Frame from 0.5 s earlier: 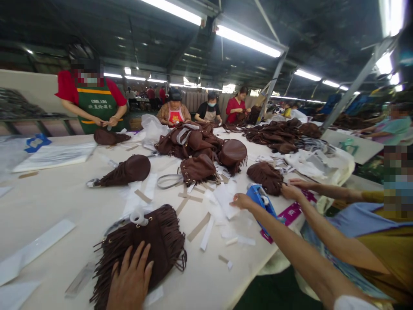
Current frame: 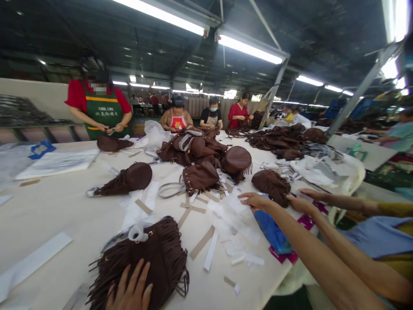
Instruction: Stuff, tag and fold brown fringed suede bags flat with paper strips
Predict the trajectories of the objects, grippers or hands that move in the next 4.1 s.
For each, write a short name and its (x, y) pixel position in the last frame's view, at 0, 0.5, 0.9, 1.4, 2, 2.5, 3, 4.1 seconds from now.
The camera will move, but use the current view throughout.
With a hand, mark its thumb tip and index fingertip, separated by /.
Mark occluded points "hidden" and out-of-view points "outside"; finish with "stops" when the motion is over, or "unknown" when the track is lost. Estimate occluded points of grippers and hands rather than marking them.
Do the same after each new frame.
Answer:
brown fringed suede bag: (142, 267) (142, 262) (140, 267) (138, 270) (139, 269) (135, 271) (135, 269) (128, 263)
folded white paper pad: (237, 205) (236, 229) outside outside (159, 300) (161, 303) hidden (146, 276)
left hand: (143, 285)/(149, 264) (145, 299)/(145, 273) (139, 306)/(145, 276) outside/(142, 268) outside/(148, 286) outside/(154, 283) outside/(149, 281) (127, 299)/(138, 274)
right hand: (240, 203)/(240, 200) (240, 222)/(240, 225) outside outside (146, 309)/outside (167, 308)/(155, 283) (159, 300)/(153, 279) outside/(138, 295)

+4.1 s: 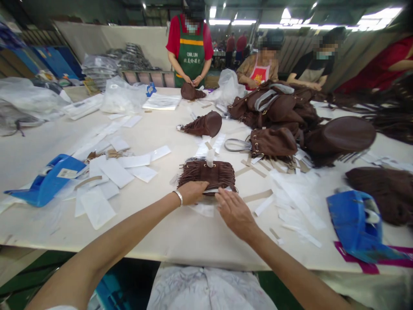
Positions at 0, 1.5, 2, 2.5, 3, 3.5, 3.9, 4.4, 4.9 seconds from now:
brown fringed suede bag: (207, 177) (205, 205) (205, 198) (204, 191) (204, 184) (199, 178) (201, 181) (203, 180) (205, 183)
coiled plastic-wrapped strap: (195, 160) (195, 160) (195, 160) (193, 177) (195, 174) (189, 174) (188, 177) (195, 173) (202, 169)
left hand: (203, 196)/(210, 187) (207, 224)/(211, 216) unknown
right hand: (219, 209)/(213, 196) (225, 175)/(220, 174) (224, 160)/(222, 156) (198, 169)/(198, 168) (199, 166)/(196, 165) (195, 165)/(196, 169) (194, 172)/(191, 171) (197, 180)/(195, 183) (209, 164)/(201, 160)

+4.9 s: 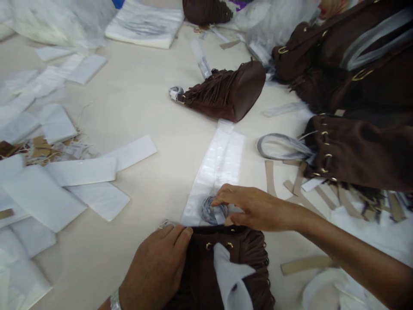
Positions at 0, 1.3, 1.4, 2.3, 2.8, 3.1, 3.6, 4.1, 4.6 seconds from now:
brown fringed suede bag: (221, 271) (222, 276) (222, 276) (217, 285) outside outside outside outside outside
coiled plastic-wrapped strap: (214, 210) (211, 241) (211, 243) hidden hidden hidden hidden hidden hidden
left hand: (183, 246)/(194, 234) (208, 265)/(214, 262) (206, 263)/(214, 259) (205, 242)/(206, 237) (204, 260)/(208, 243) (205, 302)/(214, 271) (204, 290)/(213, 274) outside outside
right hand: (232, 215)/(214, 199) (216, 235)/(215, 233) (214, 238)/(213, 237) (224, 241)/(224, 247) (227, 306)/(219, 284) outside outside outside outside

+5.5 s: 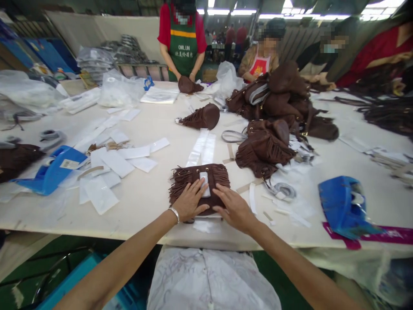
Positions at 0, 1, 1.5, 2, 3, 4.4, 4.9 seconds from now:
folded white paper pad: (210, 216) (210, 216) (216, 204) (217, 203) (221, 209) stops
long translucent white paper strip: (208, 150) (208, 150) (205, 221) (204, 219) (207, 226) stops
left hand: (208, 207)/(209, 186) (203, 217)/(209, 191) (202, 208)/(208, 191) (203, 206)/(210, 189) (206, 212)/(211, 191) (206, 214)/(210, 190) unknown

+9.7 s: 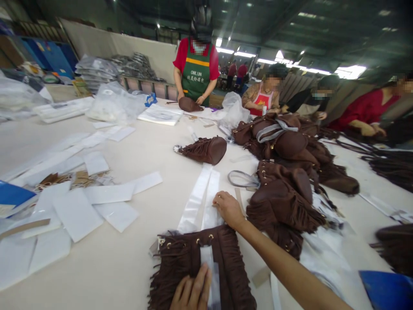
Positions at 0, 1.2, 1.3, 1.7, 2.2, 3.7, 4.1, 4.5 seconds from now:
brown fringed suede bag: (203, 271) (202, 279) (202, 281) (201, 278) (201, 277) (202, 280) (201, 283) (197, 286)
long translucent white paper strip: (211, 204) (208, 204) (207, 202) (208, 204) (210, 204) (203, 209) (202, 223) (204, 270)
left hand: (211, 299)/(211, 275) outside/(213, 277) outside/(213, 277) outside/(213, 278) (214, 308)/(213, 280) (212, 309)/(213, 276) (207, 309)/(210, 275) outside/(209, 278)
right hand: (215, 204)/(214, 203) (184, 229)/(193, 221) (189, 223)/(195, 220) (212, 188)/(213, 189) (215, 182)/(214, 176) (198, 190)/(200, 190) (202, 209)/(203, 211) (210, 273)/(207, 276)

